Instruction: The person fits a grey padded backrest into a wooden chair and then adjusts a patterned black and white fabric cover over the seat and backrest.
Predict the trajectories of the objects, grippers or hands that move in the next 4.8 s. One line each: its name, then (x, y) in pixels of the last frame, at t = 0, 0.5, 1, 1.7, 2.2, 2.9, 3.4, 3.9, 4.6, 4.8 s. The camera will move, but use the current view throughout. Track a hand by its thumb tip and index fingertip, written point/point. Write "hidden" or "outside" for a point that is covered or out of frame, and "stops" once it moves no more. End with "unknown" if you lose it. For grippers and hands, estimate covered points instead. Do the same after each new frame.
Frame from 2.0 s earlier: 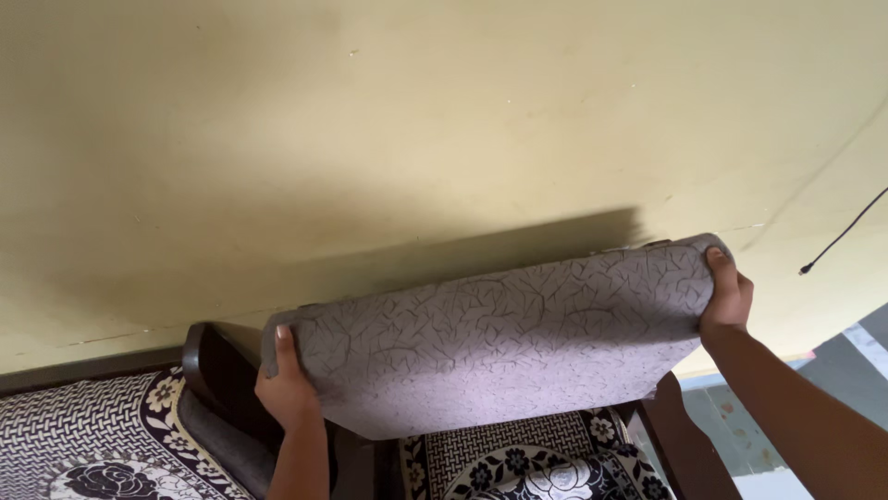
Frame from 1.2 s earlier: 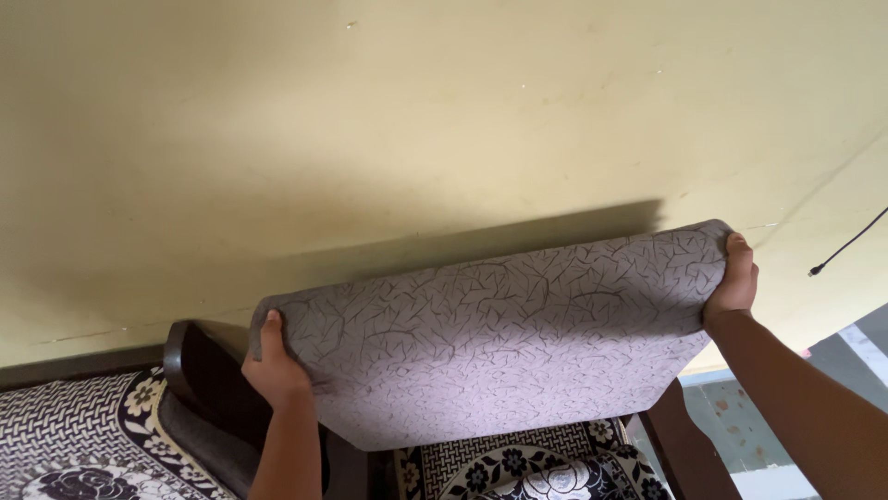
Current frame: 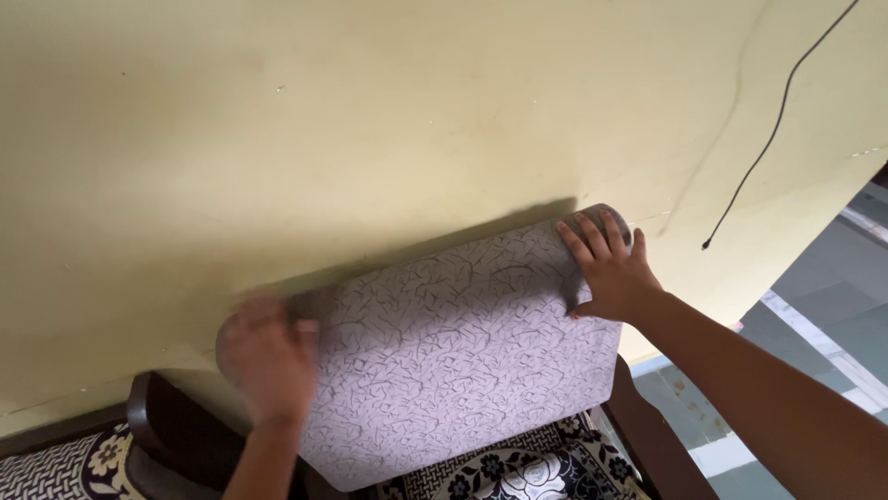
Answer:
grey padded backrest cushion: (444, 350) (443, 370) (487, 347) (497, 342) (533, 346) (526, 363) (514, 382) (517, 383) (506, 394) (509, 389)
left hand: (309, 329)/(278, 314) (542, 342)/(502, 246) (529, 333)/(483, 244) (523, 330)/(474, 245) (553, 326)/(479, 274) (531, 323)/(495, 296) (431, 351)/(428, 416) (440, 373)/(423, 466) (462, 405)/(430, 470) (467, 409)/(434, 476)
right hand: (569, 320)/(562, 224) (595, 316)/(566, 232) (590, 310)/(565, 233) (587, 306)/(568, 237) (600, 299)/(574, 254) (552, 333)/(478, 268) (518, 384)/(428, 323) (487, 366)/(439, 345) (460, 358)/(477, 337) (457, 356)/(466, 357)

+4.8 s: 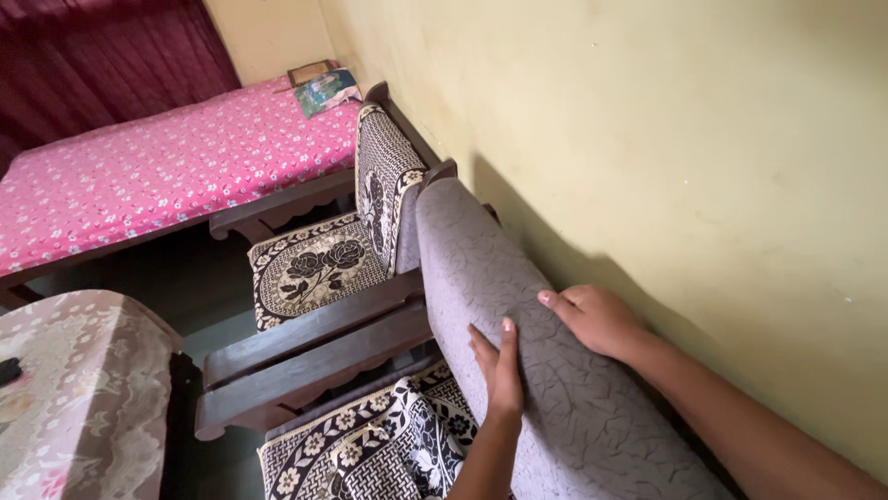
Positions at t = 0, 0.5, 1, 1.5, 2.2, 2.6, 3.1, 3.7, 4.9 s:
grey padded backrest cushion: (548, 368) (559, 333) (545, 355) (547, 352) (546, 352) (545, 353) (565, 347) (526, 381) (522, 374)
left hand: (507, 323)/(470, 327) (527, 289)/(471, 284) (516, 329)/(472, 310) (524, 330)/(478, 310) (554, 309)/(471, 309) (550, 308)/(473, 302) (605, 297)/(538, 271) (556, 375)/(498, 357) (540, 318)/(503, 345)
right hand: (542, 295)/(562, 317) (548, 237)/(576, 265) (530, 282)/(560, 305) (540, 279)/(565, 299) (539, 276)/(562, 295) (541, 275)/(562, 293) (575, 18)/(586, 72) (556, 338)/(584, 338) (544, 356)/(562, 367)

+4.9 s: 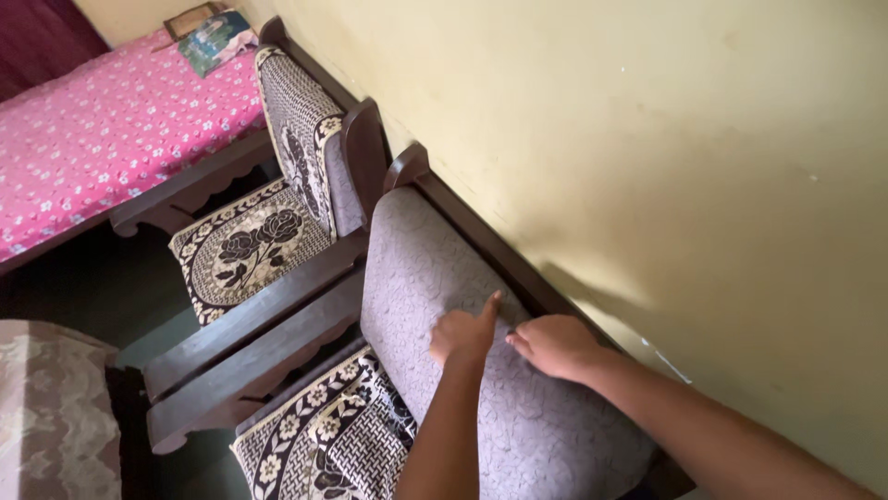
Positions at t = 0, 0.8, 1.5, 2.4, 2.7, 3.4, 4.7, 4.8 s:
grey padded backrest cushion: (486, 361) (456, 359) (466, 344) (478, 354) (473, 350) (478, 334) stops
left hand: (501, 296)/(461, 326) (458, 292)/(370, 283) (465, 269)/(372, 266) (484, 283)/(407, 280) (488, 280)/(419, 284) (491, 314)/(443, 267) (463, 363)/(468, 316) (447, 391)/(450, 349)
right hand: (509, 340)/(529, 348) (453, 398)/(488, 305) (483, 382)/(500, 298) (500, 388)/(521, 311) (507, 387)/(518, 305) (517, 381)/(520, 317) (535, 408)/(555, 332) (535, 398)/(557, 329)

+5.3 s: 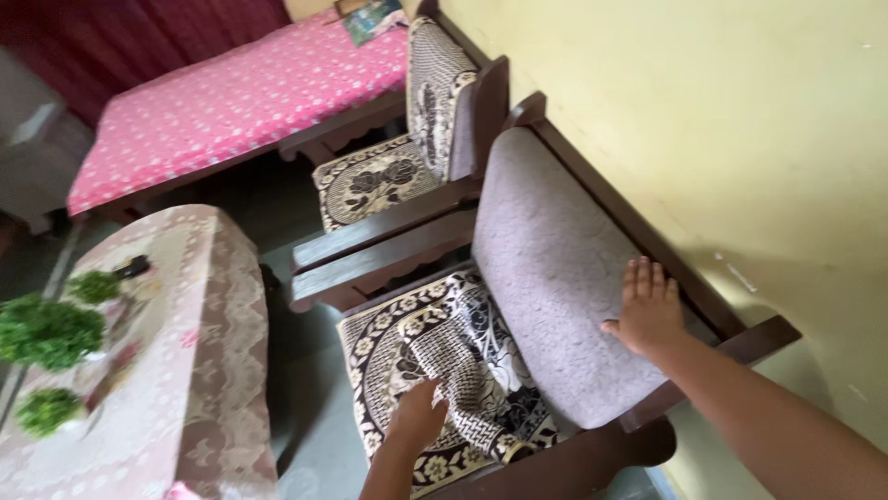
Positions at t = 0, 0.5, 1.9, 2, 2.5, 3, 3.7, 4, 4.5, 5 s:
grey padded backrest cushion: (569, 278) (558, 254) stops
black and white rose-patterned backrest cover: (475, 368) (475, 368) (475, 368) (475, 368) (484, 331) (500, 348) (506, 369) (495, 357) (450, 267) (457, 234)
left hand: (446, 401)/(437, 377) (373, 384)/(363, 325) (268, 306)/(289, 259) (268, 296)/(288, 247) (297, 262)/(319, 218) (370, 247)/(399, 212) (405, 238)/(436, 206) (413, 233)/(444, 204) (405, 217)/(446, 206) (413, 131)/(439, 122)
right hand: (601, 325)/(630, 264) (541, 340)/(536, 300) (426, 362)/(439, 313) (438, 371)/(463, 332) (464, 371)/(496, 354) (510, 405)/(546, 402) (518, 436)/(552, 446) (514, 393)/(530, 389) (436, 206)/(431, 186) (417, 149)/(456, 133)

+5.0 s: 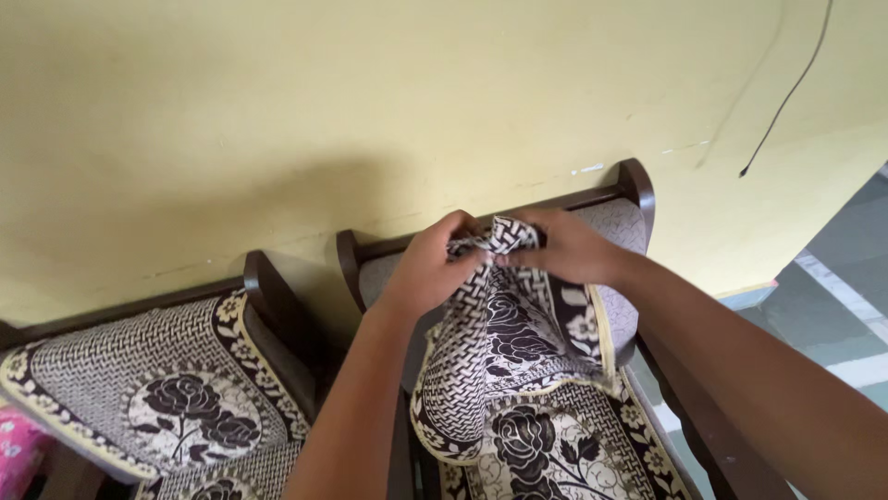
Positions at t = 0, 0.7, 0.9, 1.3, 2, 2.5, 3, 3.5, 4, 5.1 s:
black and white rose-patterned backrest cover: (506, 333) (544, 315) (548, 301) (538, 290) (553, 305) (524, 276) (542, 297) (520, 310) (506, 299) (511, 301)
left hand: (487, 255)/(479, 235) (408, 291)/(382, 273) (374, 314)/(365, 295) (341, 276)/(333, 271) (328, 309)/(343, 324) (333, 235)/(330, 234) (322, 283)/(336, 300) (342, 259)/(337, 262) (431, 331)/(409, 282) (418, 325)/(398, 271)
right hand: (502, 265)/(499, 226) (645, 183)/(654, 160) (652, 183)/(650, 168) (663, 180)/(672, 166) (708, 241)/(698, 239) (658, 182)/(668, 174) (698, 215)/(674, 214) (632, 187)/(642, 178) (579, 293)/(568, 232) (549, 258)/(560, 230)

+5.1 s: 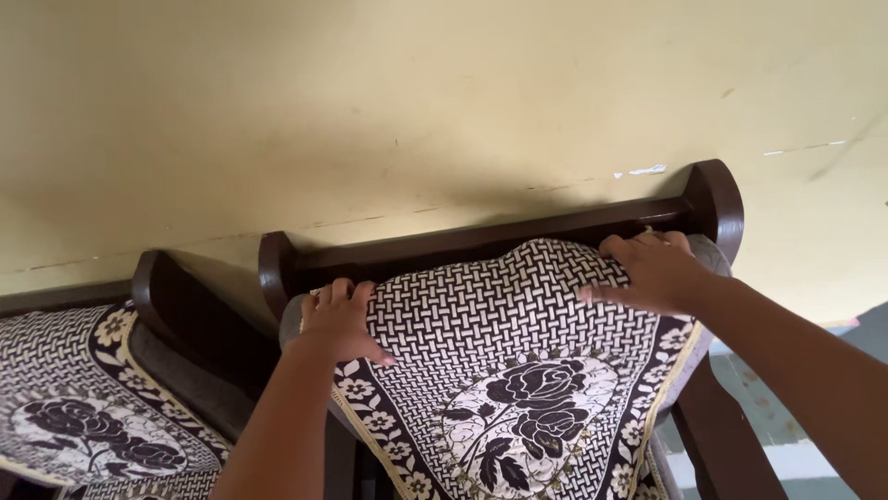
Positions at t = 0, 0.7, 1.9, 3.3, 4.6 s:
left hand: (381, 367)/(368, 283) (373, 288)/(360, 288) (322, 289)/(298, 319) (354, 304)/(326, 303) (366, 349)/(339, 293)
right hand: (586, 301)/(610, 257) (612, 255)/(619, 259) (603, 273)/(606, 275) (674, 259)/(671, 254) (620, 271)/(644, 264)

